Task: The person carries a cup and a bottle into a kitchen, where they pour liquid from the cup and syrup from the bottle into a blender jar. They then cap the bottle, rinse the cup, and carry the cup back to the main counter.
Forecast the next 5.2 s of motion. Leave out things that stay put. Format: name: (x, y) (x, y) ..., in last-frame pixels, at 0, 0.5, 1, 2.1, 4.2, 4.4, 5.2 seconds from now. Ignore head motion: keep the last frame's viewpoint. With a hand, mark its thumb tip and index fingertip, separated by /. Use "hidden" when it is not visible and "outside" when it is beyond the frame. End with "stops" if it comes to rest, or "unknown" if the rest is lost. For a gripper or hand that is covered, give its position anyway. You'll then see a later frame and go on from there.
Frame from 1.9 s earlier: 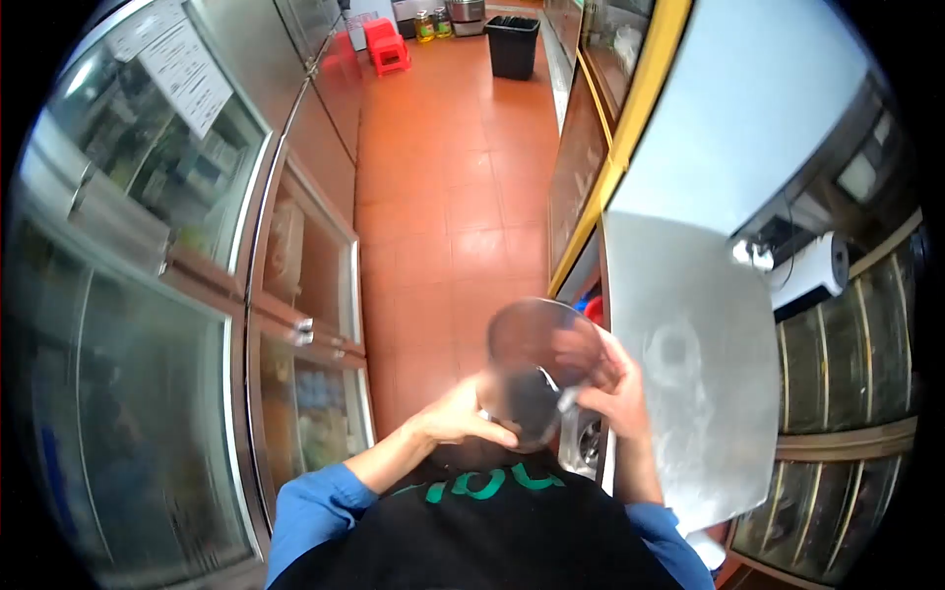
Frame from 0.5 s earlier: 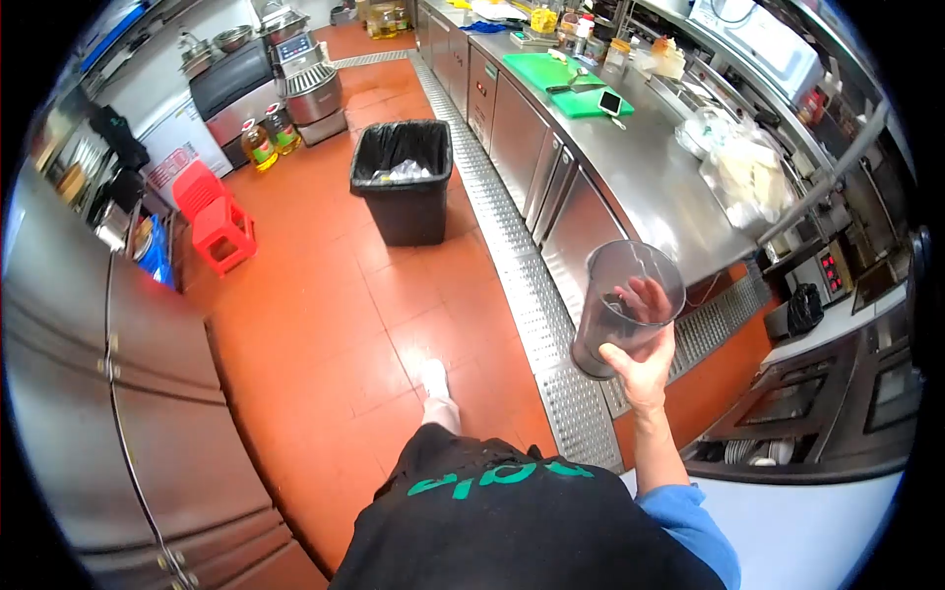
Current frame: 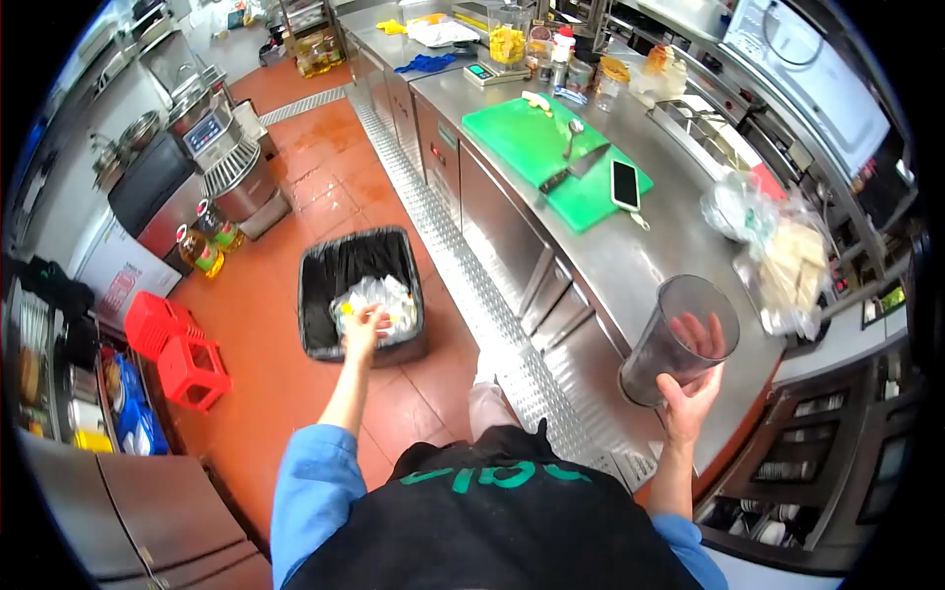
smoky translucent plastic cup: (679, 339) (598, 81) (547, 25) (527, 6) stops
left hand: (382, 315)/(382, 311) (382, 225)/(377, 228) (451, 82)/(449, 71) unknown
right hand: (661, 377)/(708, 311) (585, 83)/(625, 79) (528, 23)/(571, 24) (520, 9)/outside stops

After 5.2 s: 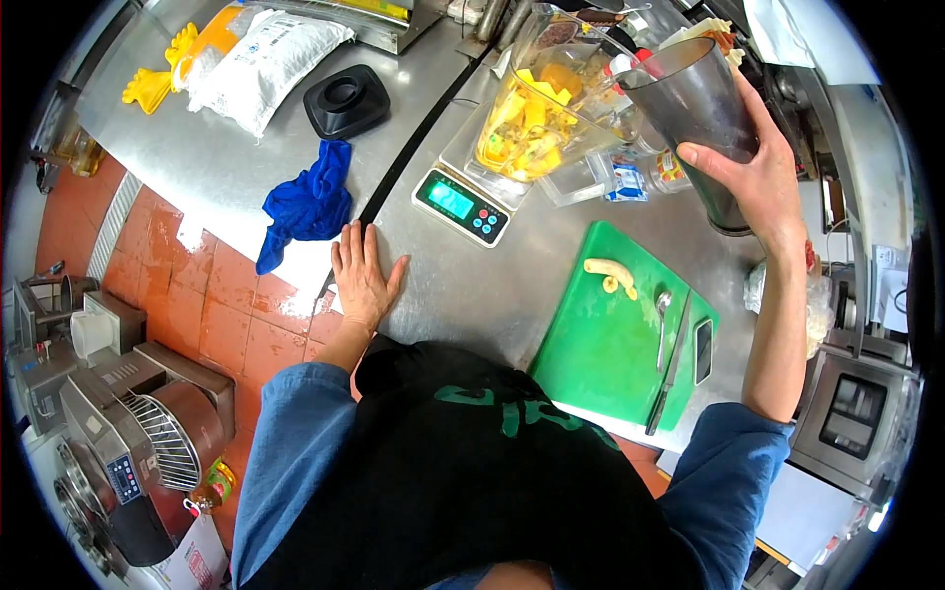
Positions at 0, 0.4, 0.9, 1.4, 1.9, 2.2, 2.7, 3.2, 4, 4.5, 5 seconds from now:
smoky translucent plastic cup: (698, 130) (703, 122) (705, 124) (696, 125) (694, 123) (692, 120) (704, 109) (823, 216) hidden hidden outside
right hand: (683, 150)/(720, 70) (690, 134)/(729, 65) (693, 136)/(729, 67) (683, 141)/(718, 63) (680, 139)/(716, 62) (677, 136)/(718, 60) (690, 120)/(730, 57) (787, 269)/(823, 220) unknown

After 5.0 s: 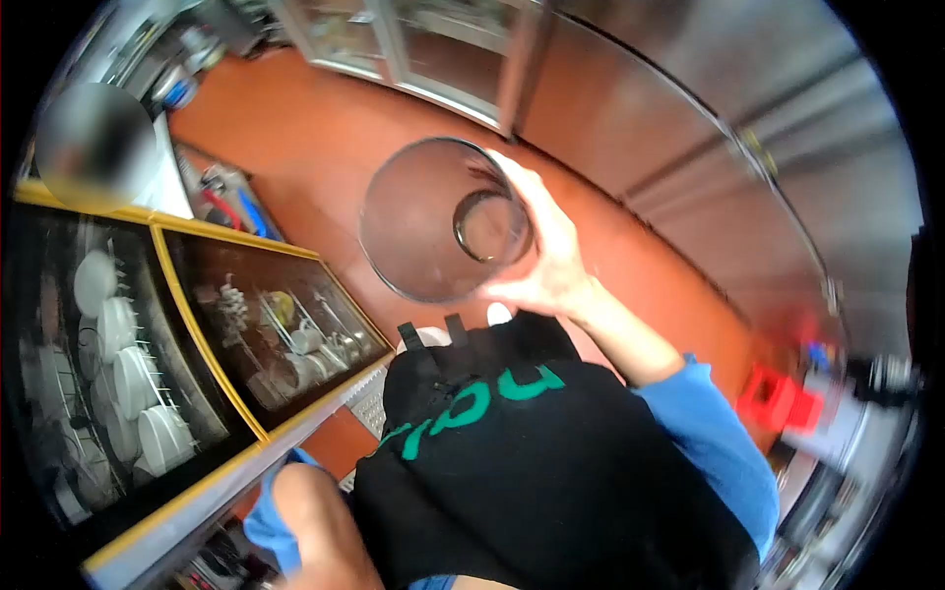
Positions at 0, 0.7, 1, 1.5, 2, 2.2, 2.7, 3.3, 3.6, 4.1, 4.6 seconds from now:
smoky translucent plastic cup: (446, 221) (207, 35) (164, 55) (134, 51) (129, 48) (120, 57) (115, 70) (95, 92) (86, 101) (70, 139) (63, 200)
brown wooden door with ribbed glass panel: hidden (59, 225) (59, 225) (59, 225) (59, 225) (59, 225) (59, 225) (53, 238) (54, 248) (57, 244) (75, 264)
right hand: (464, 290)/(491, 156) (206, 48)/(224, 15) (164, 54)/(170, 44) (132, 56)/(136, 48) (127, 53)/(134, 40) (121, 61)/(123, 51) (112, 76)/(117, 66) (93, 94)/(97, 91) (83, 103)/(89, 98) (69, 133)/(71, 145) (61, 196)/(65, 202)

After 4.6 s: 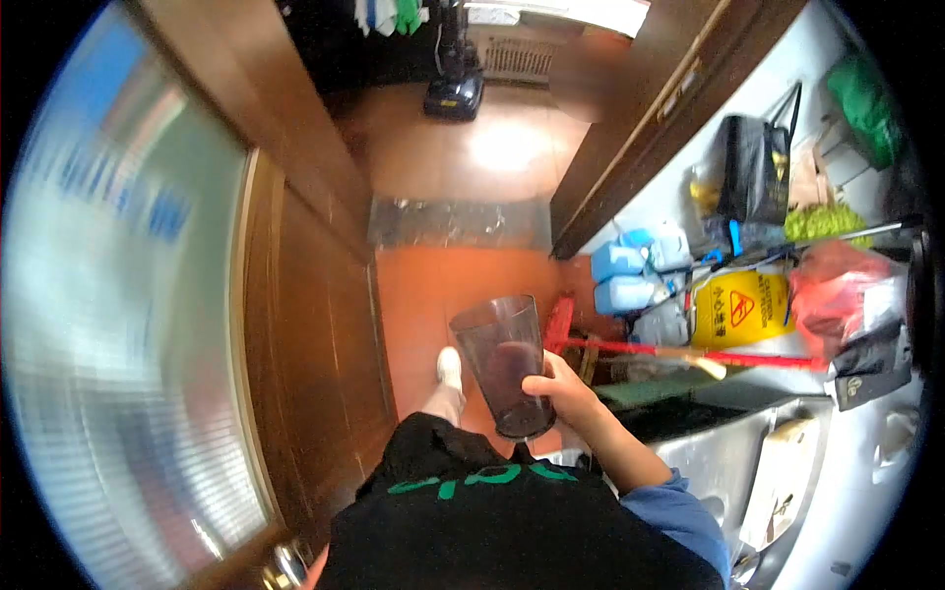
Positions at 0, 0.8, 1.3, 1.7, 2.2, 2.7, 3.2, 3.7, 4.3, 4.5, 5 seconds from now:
smoky translucent plastic cup: (505, 366) (558, 135) (580, 97) (628, 108) (697, 49) (755, 75) (790, 108) (822, 146) (841, 170) (852, 182) (887, 244)
left hand: (319, 499)/(316, 500) (406, 176)/(408, 181) (443, 73)/(440, 76) (585, 32)/(584, 36) (671, 36)/(670, 39) (755, 75)/(757, 80) (790, 112)/(790, 115) (822, 144)/(823, 149) (842, 171)/(840, 169) (852, 184)/(851, 182) (870, 220)/(869, 223)
right hand: (533, 378)/(511, 350) (548, 130)/(558, 150) (574, 83)/(587, 109) (622, 96)/(633, 124) (693, 44)/(706, 58) (749, 69)/(762, 81) (793, 105)/(798, 117) (820, 143)/(821, 154) (844, 171)/(848, 178) (852, 181)/(855, 191) (885, 239)/(888, 247)

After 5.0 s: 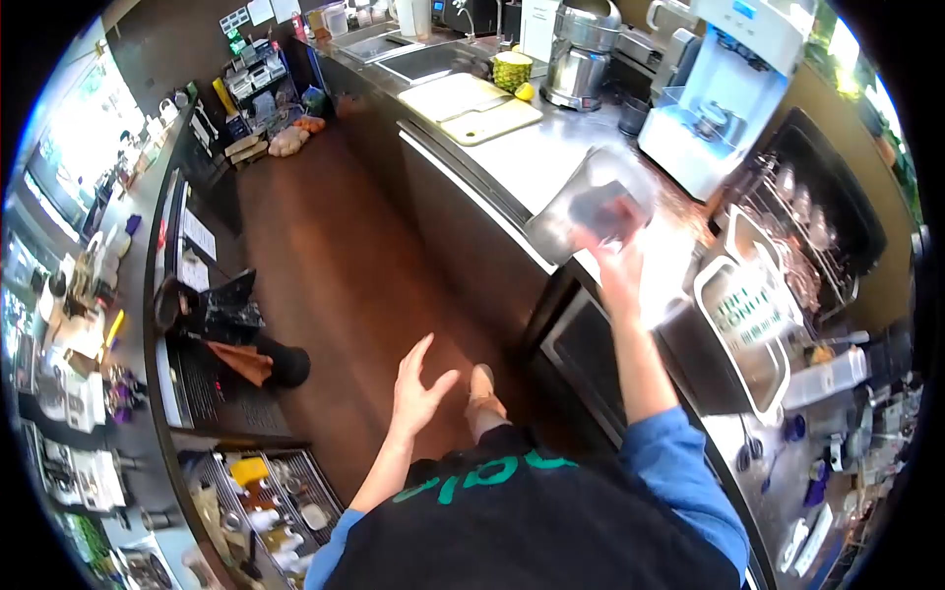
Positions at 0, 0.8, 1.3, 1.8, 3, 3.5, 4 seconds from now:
smoky translucent plastic cup: (594, 206) (564, 86) (550, 83) hidden hidden hidden hidden
left hand: (453, 379)/(427, 344) (345, 239)/(345, 242) (436, 116)/(439, 97) (469, 196)/(483, 186) outside outside unknown
right hand: (571, 239)/(612, 202) (545, 90)/(579, 91) (527, 91)/(574, 95) (465, 316)/(484, 317) outside/(398, 587) outside unknown

